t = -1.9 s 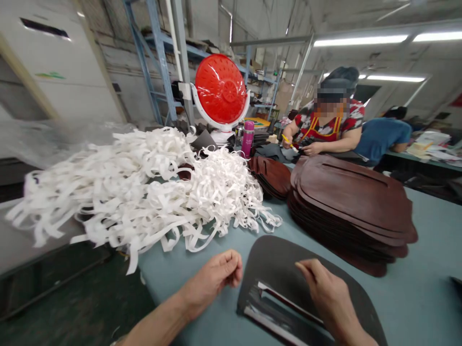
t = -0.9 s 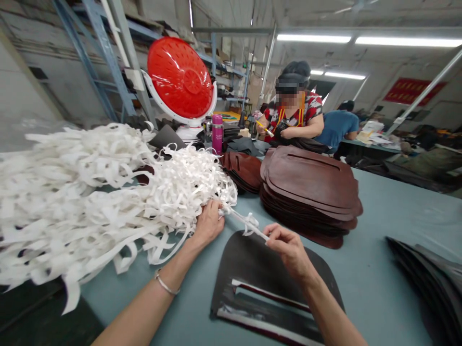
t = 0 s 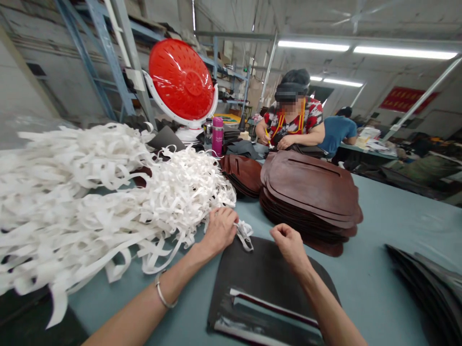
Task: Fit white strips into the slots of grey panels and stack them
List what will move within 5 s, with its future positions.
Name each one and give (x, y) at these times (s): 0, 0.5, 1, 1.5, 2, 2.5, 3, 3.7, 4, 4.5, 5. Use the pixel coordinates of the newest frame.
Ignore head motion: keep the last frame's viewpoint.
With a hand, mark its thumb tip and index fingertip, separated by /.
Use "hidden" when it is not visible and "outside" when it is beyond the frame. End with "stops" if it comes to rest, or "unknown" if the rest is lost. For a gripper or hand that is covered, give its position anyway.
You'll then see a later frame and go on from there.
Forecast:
white strip: (242, 231) (248, 220) (239, 214) (231, 217) (232, 214) (228, 212) (230, 219) (239, 219) (253, 219) (275, 232) (283, 234)
knotted white strip: hidden hidden hidden hidden hidden hidden hidden hidden hidden (301, 221) (287, 246)
left hand: (233, 225)/(238, 223) (231, 223)/(235, 223) (223, 219)/(228, 219) (221, 226)/(228, 226) (226, 219)/(229, 220) (221, 216)/(223, 219) (221, 217)/(219, 225) (223, 219)/(218, 210) (232, 210)/(233, 207) (247, 209)/(249, 208) (280, 233)/(279, 235)
right hand: (271, 230)/(273, 238) (259, 226)/(260, 229) (279, 217)/(283, 233) (236, 211)/(237, 216) (239, 207)/(238, 211) (236, 209)/(237, 211) (240, 205)/(240, 208) (251, 209)/(251, 212) (272, 221)/(274, 224) (301, 232)/(298, 228) (292, 235)/(292, 234)

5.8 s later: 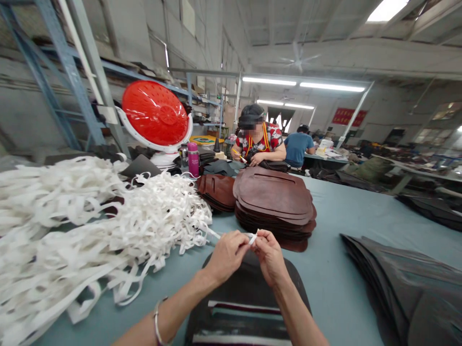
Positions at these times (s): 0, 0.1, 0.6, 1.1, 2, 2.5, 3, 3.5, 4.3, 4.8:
white strip: (251, 238) (250, 237) (253, 241) (303, 249) (293, 312) outside outside outside stops
knotted white strip: (215, 234) (210, 233) (222, 206) (229, 215) stops
left hand: (253, 246)/(251, 248) (243, 236)/(241, 241) (229, 231)/(234, 216) (210, 227)/(214, 217) (256, 263)/(258, 256) (252, 332)/outside (222, 338)/outside (214, 330)/(212, 338) (213, 329)/(210, 336) outside/(224, 337)
right hand: (257, 237)/(260, 234) (260, 239)/(264, 237) (264, 239)/(267, 237) (315, 251)/(319, 248) (296, 330)/(291, 315) outside outside outside outside outside

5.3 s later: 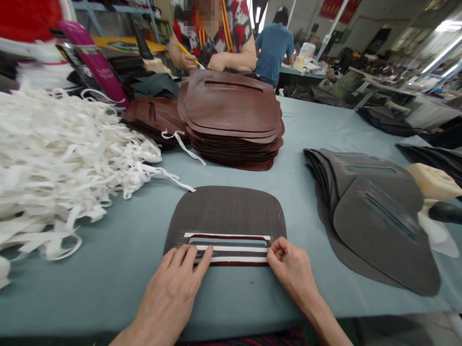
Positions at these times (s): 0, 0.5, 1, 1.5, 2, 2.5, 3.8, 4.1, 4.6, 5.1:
white strip: (232, 249) (230, 246) (217, 236) (207, 231) (209, 229) (196, 226) (208, 234) (215, 238) (231, 248) (222, 239)
left hand: (186, 268)/(210, 247) (208, 265)/(217, 241) (191, 234)/(202, 225) (193, 262)/(191, 233) (185, 231)/(185, 233) (185, 234)/(183, 233) (182, 236)/(192, 219) (182, 236)/(193, 219) (184, 235)/(193, 222) (187, 234)/(194, 222)
right hand: (272, 250)/(274, 257) (262, 251)/(252, 242) (240, 245)/(233, 243) (237, 243)/(236, 243) (237, 232)/(239, 237) (212, 225)/(216, 231) (223, 245)/(215, 235) (251, 259)/(241, 251) (197, 229)/(192, 227) (260, 268)/(252, 262)

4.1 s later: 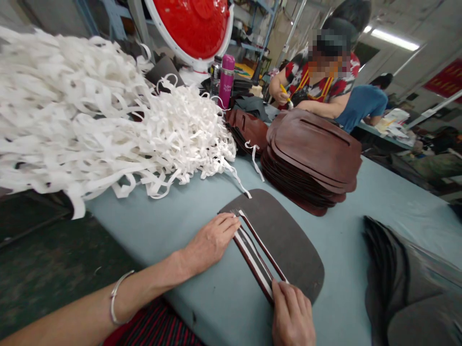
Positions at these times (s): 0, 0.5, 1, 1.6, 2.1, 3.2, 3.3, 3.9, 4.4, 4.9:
grey slotted panel: (273, 245) (273, 245) (273, 245) (273, 245) (273, 245) (273, 245) (286, 259) (260, 275) (244, 275) (235, 258)
white strip: (256, 255) (270, 276) (262, 261) (264, 264) (247, 240) (247, 240) (247, 240) hidden hidden hidden
left hand: (232, 235)/(245, 225) (233, 235)/(244, 227) (235, 235)/(243, 228) (236, 235)/(245, 229) (228, 227)/(236, 222) (228, 248)/(237, 238) (223, 230)/(229, 231) (245, 259)/(267, 246) (277, 252)/(286, 258) (287, 273)/(296, 276)
right hand: (280, 300)/(272, 284) (246, 237)/(240, 231) (288, 317)/(282, 305) (293, 321)/(284, 307) (277, 294)/(272, 286) (246, 264)/(239, 248) (248, 261)/(247, 248) (285, 278)/(284, 265) (311, 308)/(305, 303) (308, 278)/(302, 279)

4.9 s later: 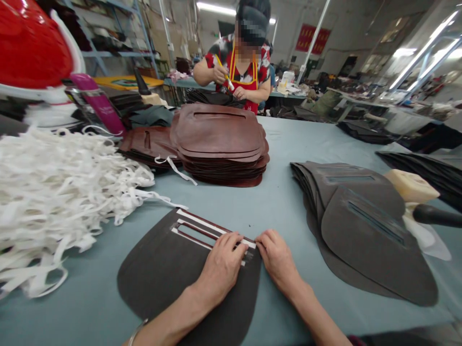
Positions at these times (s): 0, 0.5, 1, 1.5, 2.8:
grey slotted panel: (189, 277) (188, 275) (184, 276) (183, 277) (218, 235)
right hand: (259, 242)/(256, 246) (252, 241)/(254, 244) (251, 239)/(251, 242) (248, 235)/(248, 241) (250, 249)/(249, 248)

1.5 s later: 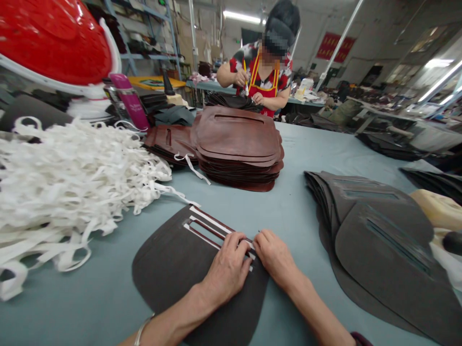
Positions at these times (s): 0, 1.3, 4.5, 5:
grey slotted panel: (199, 274) (225, 236) (154, 228) (154, 228)
left hand: (247, 258)/(251, 253) (246, 258)/(254, 247) (193, 169)/(195, 171) (179, 196)/(194, 189)
right hand: (257, 241)/(256, 247) (259, 255)/(258, 254) unknown

